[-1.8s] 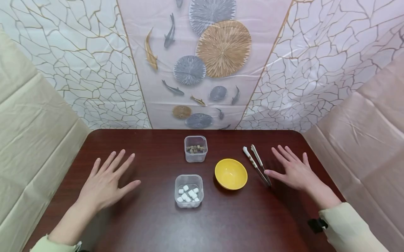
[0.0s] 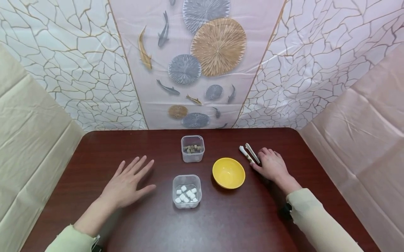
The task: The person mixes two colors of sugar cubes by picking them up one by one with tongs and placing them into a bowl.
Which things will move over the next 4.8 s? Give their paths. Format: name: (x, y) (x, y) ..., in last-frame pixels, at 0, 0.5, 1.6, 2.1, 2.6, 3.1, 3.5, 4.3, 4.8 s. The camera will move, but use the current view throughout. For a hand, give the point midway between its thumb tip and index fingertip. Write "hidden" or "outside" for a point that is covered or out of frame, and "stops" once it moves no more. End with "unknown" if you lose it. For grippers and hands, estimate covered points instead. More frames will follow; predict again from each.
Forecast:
metal tongs with white paw-shaped tips: (253, 160) (254, 159) (256, 150) (256, 151) (255, 149) (248, 143) (240, 137) (223, 137) (214, 138)
left hand: (159, 173) (160, 173) (162, 174) (162, 175) (163, 174) (176, 156) (186, 146) (191, 146) (192, 146)
right hand: (259, 162) (260, 161) (256, 150) (255, 150) (253, 149) (249, 147) (241, 141) (228, 140) (220, 142)

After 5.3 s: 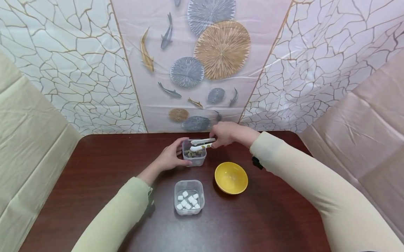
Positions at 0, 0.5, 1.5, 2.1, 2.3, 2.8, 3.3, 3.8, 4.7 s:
metal tongs with white paw-shaped tips: (210, 143) (206, 143) (201, 145) (199, 145) (198, 145) (197, 145) (197, 146) (197, 148) (195, 149)
right hand: (219, 145) (215, 145) (210, 144) (207, 145) (206, 146) (205, 145) (203, 145) (204, 145) (202, 148)

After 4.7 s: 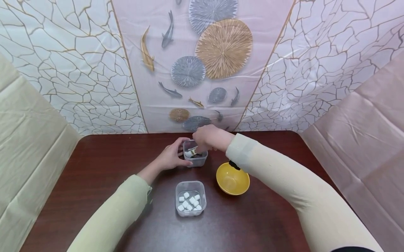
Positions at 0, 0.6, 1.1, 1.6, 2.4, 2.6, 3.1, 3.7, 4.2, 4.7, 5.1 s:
metal tongs with white paw-shaped tips: (196, 150) (194, 152) (197, 150) (202, 144) (209, 141) (214, 140) (233, 146) (244, 165) (242, 166) (231, 152) (215, 145)
brown sugar cube: hidden hidden hidden hidden (191, 147) (193, 146) (209, 154) (226, 174) (233, 181) stops
right hand: (203, 148) (202, 149) (206, 148) (212, 144) (219, 143) (223, 142) (243, 149) (255, 165) (252, 167) (244, 153) (227, 145)

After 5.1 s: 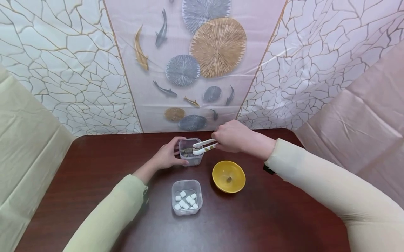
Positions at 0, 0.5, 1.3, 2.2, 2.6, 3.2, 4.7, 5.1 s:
metal tongs with white paw-shaped tips: (210, 144) (198, 144) (193, 148) (193, 148) (198, 145) (215, 143) (234, 161) (223, 148)
brown sugar cube: hidden hidden hidden hidden (186, 152) (197, 151) (226, 183) (226, 183)
right hand: (222, 144) (210, 141) (203, 144) (201, 143) (209, 142) (229, 141) (245, 160) (234, 147)

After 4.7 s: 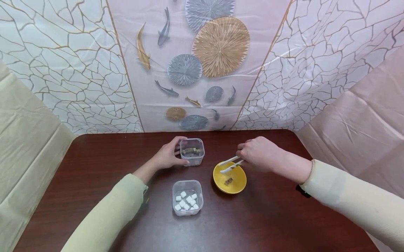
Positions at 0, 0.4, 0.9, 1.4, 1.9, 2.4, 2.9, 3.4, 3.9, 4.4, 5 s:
metal tongs with white paw-shaped tips: (235, 162) (224, 148) (213, 143) (206, 142) (197, 145) (193, 147) (190, 150) (189, 152) (192, 149) (195, 147) (204, 145)
right hand: (247, 161) (236, 148) (225, 142) (218, 141) (208, 142) (202, 144) (199, 144) (199, 146) (201, 147) (205, 145) (216, 143)

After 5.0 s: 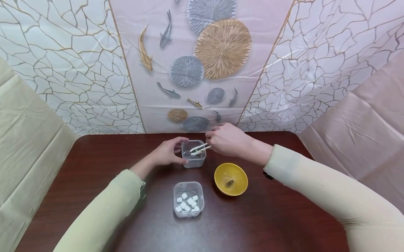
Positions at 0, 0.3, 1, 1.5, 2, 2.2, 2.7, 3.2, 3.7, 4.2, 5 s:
metal tongs with white paw-shaped tips: (205, 146) (215, 146) (243, 167) (238, 169) (218, 149) (208, 146) (200, 146) (195, 147) (194, 149) stops
brown sugar cube: (191, 153) (198, 152) (229, 174) (227, 177) (225, 180) stops
right hand: (217, 145) (227, 144) (254, 164) (248, 165) (229, 148) (220, 145) (211, 144) (205, 143) (205, 145) (205, 149) (201, 145)

